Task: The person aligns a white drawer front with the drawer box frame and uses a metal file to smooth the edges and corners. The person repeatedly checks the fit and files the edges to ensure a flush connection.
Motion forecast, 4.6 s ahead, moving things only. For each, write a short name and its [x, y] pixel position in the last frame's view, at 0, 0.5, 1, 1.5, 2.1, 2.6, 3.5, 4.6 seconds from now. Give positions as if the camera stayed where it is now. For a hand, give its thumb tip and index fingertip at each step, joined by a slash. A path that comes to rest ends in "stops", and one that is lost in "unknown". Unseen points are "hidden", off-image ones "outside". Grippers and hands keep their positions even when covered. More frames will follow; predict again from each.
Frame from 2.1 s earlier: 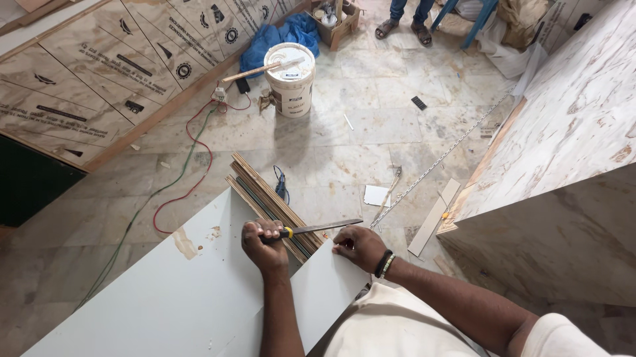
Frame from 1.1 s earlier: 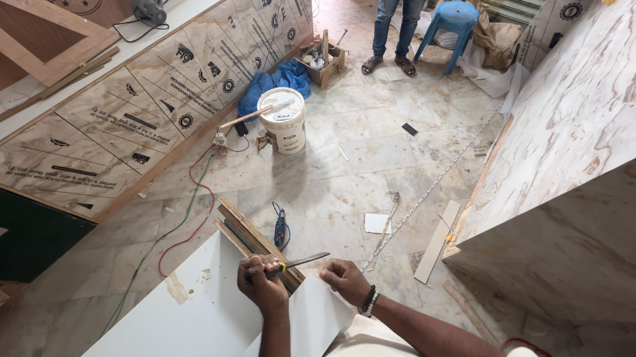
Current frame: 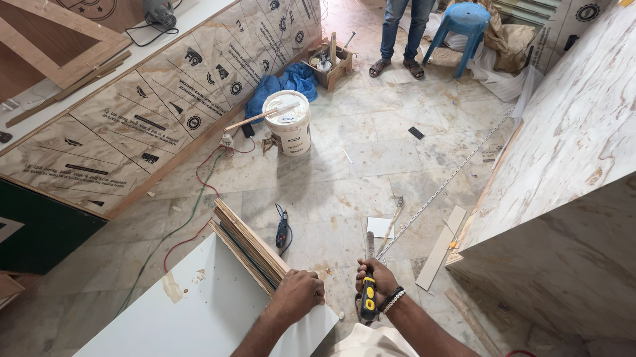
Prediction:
metal file with black and yellow handle: [370, 272] [374, 276] [372, 282] [372, 286] [369, 284] [364, 283] [367, 286] [361, 290]
long white drawer front panel: [298, 332] [292, 332] [291, 332] [292, 332] [295, 332] [295, 335] outside outside
left hand: [324, 304]/[319, 301] [304, 285]/[305, 285] [303, 279]/[301, 277] [303, 274]/[300, 274] [306, 282]/[303, 276] [305, 280]/[300, 277] [317, 296]/[309, 276] [350, 331]/[324, 287]
right hand: [364, 261]/[363, 262] [366, 265]/[367, 268] [364, 270]/[364, 273] [363, 273]/[365, 276] [360, 273]/[361, 276] [355, 273]/[358, 277] [358, 276]/[359, 280] [354, 280]/[352, 279]

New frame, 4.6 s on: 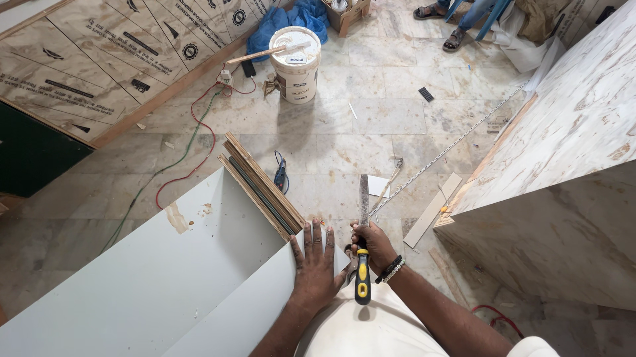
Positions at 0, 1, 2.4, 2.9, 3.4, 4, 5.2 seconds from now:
metal file with black and yellow handle: [363, 236] [369, 259] [405, 334] outside outside outside outside
long white drawer front panel: [258, 305] [253, 303] outside outside outside outside outside
left hand: [349, 271]/[328, 229] [329, 294]/[295, 252] outside outside outside outside outside
right hand: [357, 226]/[354, 225] [363, 248]/[360, 243] [398, 329]/[396, 321] outside outside outside outside

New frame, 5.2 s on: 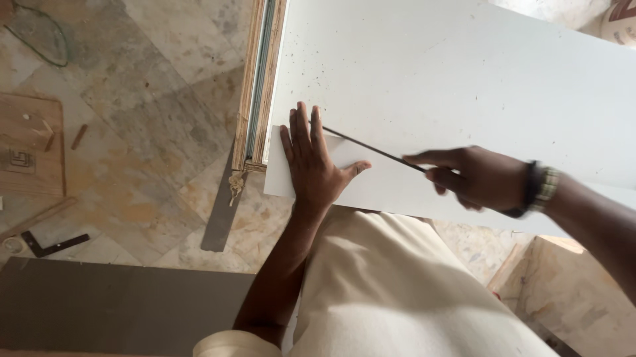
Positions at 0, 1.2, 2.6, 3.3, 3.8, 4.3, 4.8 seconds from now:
metal file with black and yellow handle: [409, 165] [475, 178] [471, 220] [485, 212] [459, 189] [475, 184] [468, 181]
long white drawer front panel: [437, 188] [496, 208] [467, 216] [483, 208] [481, 209] [488, 204] [484, 204]
left hand: [371, 164]/[312, 107] [390, 170]/[382, 162] [422, 169]/[373, 185] [406, 159]/[357, 172] [383, 148]/[351, 139] [377, 145]/[348, 135] [373, 144]/[342, 135]
right hand: [423, 172]/[399, 152] [493, 208]/[480, 180] [480, 236]/[451, 210] [510, 233]/[476, 204] [479, 202]/[456, 187] [473, 192]/[448, 178] [487, 191]/[467, 185]

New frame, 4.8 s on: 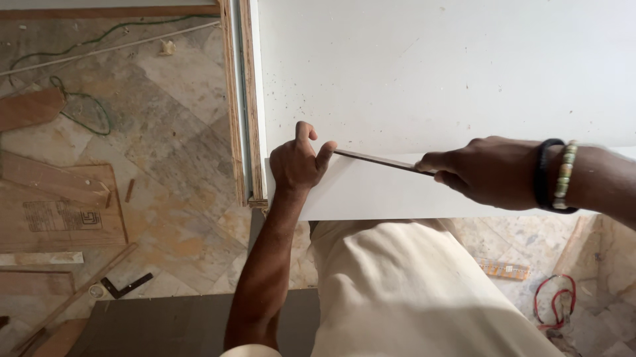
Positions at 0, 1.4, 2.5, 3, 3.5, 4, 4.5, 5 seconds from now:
metal file with black and yellow handle: [422, 171] [529, 179] [567, 238] [552, 238] [517, 233] [542, 154] [548, 151] [549, 148]
long white drawer front panel: [452, 188] [472, 192] [524, 202] [502, 184] [500, 194] [500, 194] [516, 198] [520, 196]
left hand: [332, 146]/[311, 140] [383, 191]/[360, 172] [385, 187]/[364, 156] [370, 151]/[360, 144] [337, 163]/[338, 168] [304, 176]/[288, 175] [364, 182]/[351, 160] [381, 174]/[375, 167]
right hand: [437, 179]/[425, 173] [500, 220]/[500, 214] [542, 259]/[538, 243] [524, 251]/[523, 238] [488, 254]/[488, 237] [513, 189]/[510, 171] [520, 187]/[517, 167] [517, 180]/[519, 160]

